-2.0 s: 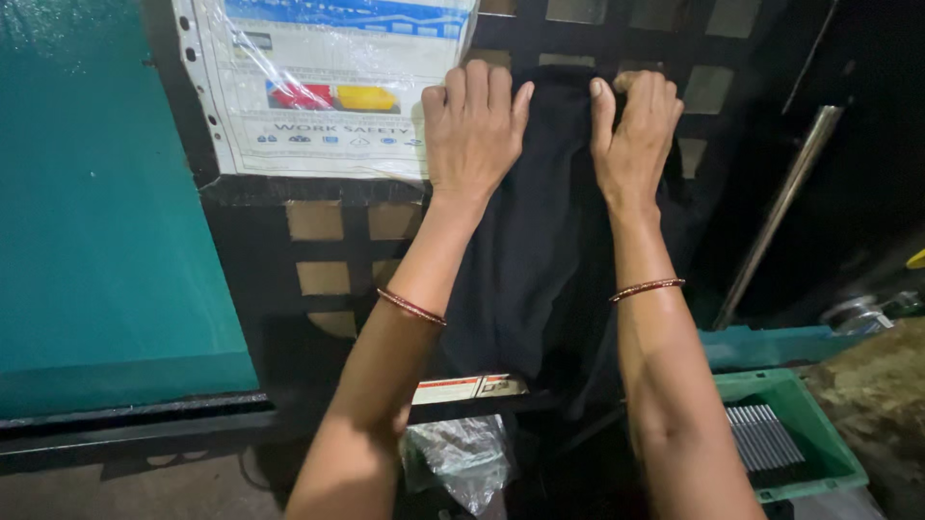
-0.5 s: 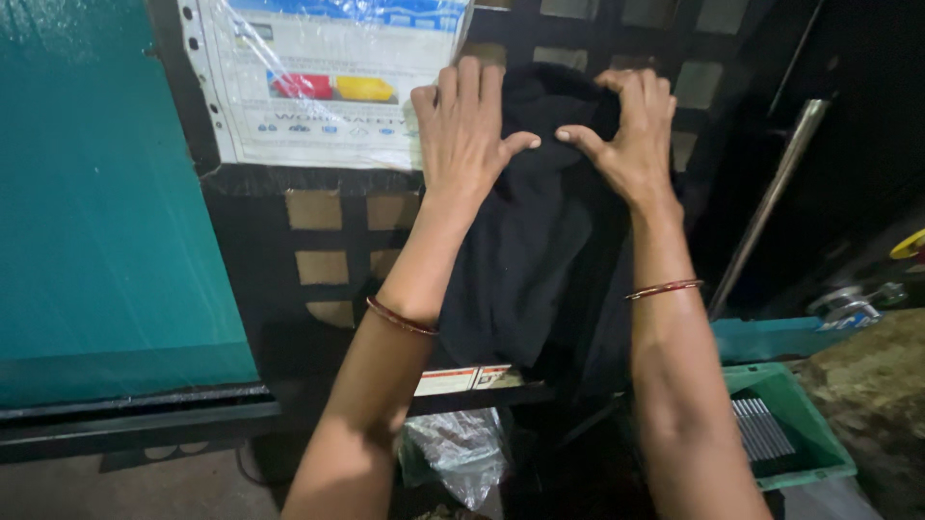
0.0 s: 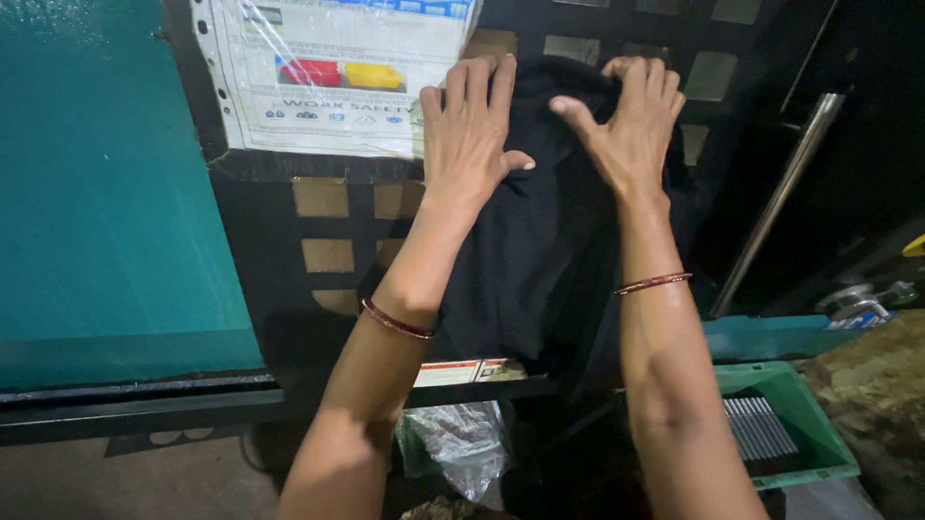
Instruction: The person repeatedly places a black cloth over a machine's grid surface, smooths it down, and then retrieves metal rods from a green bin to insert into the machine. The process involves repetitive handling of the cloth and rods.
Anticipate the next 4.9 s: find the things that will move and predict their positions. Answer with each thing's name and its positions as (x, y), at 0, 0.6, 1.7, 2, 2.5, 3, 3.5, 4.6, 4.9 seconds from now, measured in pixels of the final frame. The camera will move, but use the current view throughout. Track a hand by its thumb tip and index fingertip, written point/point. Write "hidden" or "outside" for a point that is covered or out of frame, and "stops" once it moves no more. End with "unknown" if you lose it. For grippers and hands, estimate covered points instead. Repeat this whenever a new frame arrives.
left hand: (528, 166)/(502, 56) (547, 127)/(499, 75) (552, 77)/(503, 53) (548, 61)/(497, 60) (556, 94)/(505, 61) (551, 112)/(501, 77) (516, 123)/(532, 97) (536, 129)/(541, 94) (537, 126)/(549, 89)
right hand: (546, 108)/(612, 78) (554, 135)/(611, 82) (567, 132)/(612, 101) (579, 113)/(604, 93) (577, 92)/(610, 87) (581, 98)/(609, 79) (598, 110)/(608, 97) (565, 134)/(581, 106) (571, 136)/(582, 107)

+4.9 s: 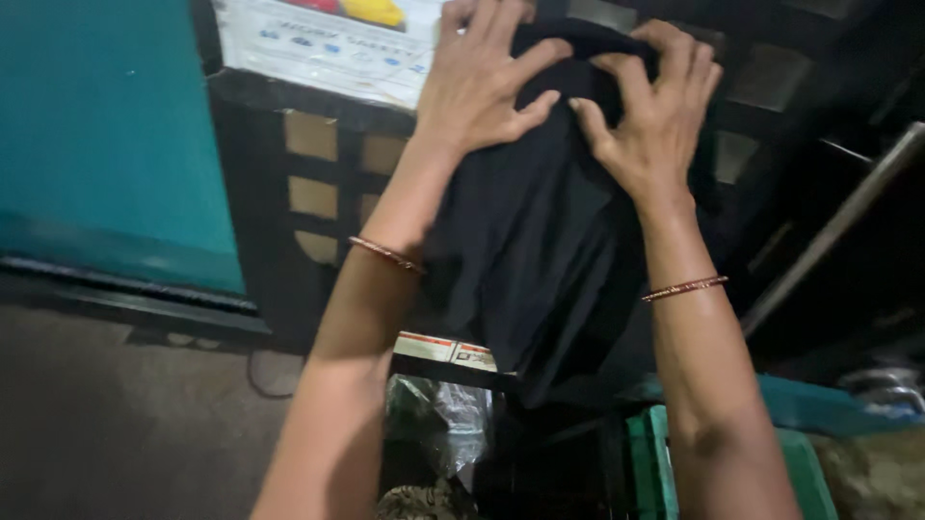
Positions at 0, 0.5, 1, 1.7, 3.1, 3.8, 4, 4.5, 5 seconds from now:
left hand: (547, 93)/(563, 42) (559, 90)/(571, 42) (555, 85)/(569, 36) (557, 90)/(570, 40) (564, 70)/(571, 41) (562, 94)/(569, 51) stops
right hand: (594, 113)/(609, 74) (598, 109)/(616, 72) (595, 106)/(617, 71) (593, 104)/(618, 68) (609, 108)/(617, 69) (599, 94)/(616, 65) (601, 97)/(609, 64) (597, 94)/(602, 75) (598, 87)/(607, 74)

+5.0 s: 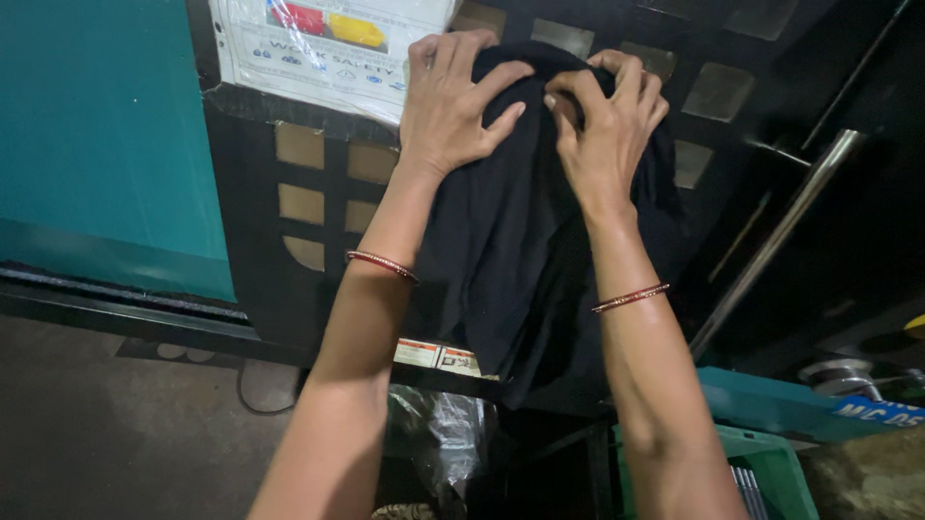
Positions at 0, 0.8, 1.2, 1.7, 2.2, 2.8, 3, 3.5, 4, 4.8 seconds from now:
left hand: (519, 106)/(522, 67) (516, 105)/(520, 68) (509, 107)/(518, 67) (508, 109)/(515, 68) (499, 101)/(506, 72) (493, 100)/(505, 73) (487, 96)/(506, 68) stops
right hand: (551, 102)/(557, 90) (578, 91)/(583, 95) (548, 124)/(544, 90) (547, 123)/(557, 85) (549, 118)/(567, 85) stops

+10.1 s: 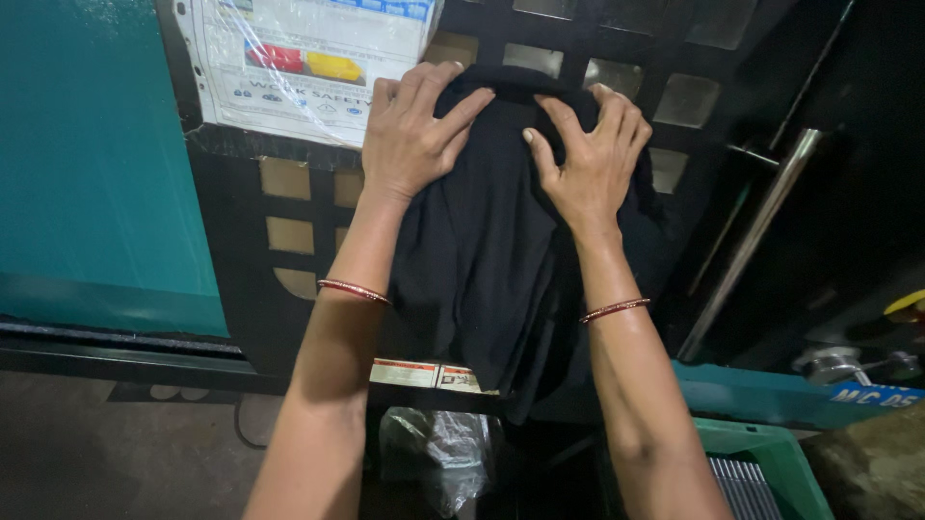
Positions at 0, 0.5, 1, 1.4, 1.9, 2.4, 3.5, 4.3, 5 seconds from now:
black cloth: (491, 238) (506, 240) (501, 242) (501, 239) (502, 235) (501, 238) (509, 238) stops
left hand: (465, 120)/(490, 88) (475, 103)/(488, 98) (503, 63)/(531, 134) (485, 41)/(491, 120) (507, 115)/(508, 91) (500, 137)/(507, 95) stops

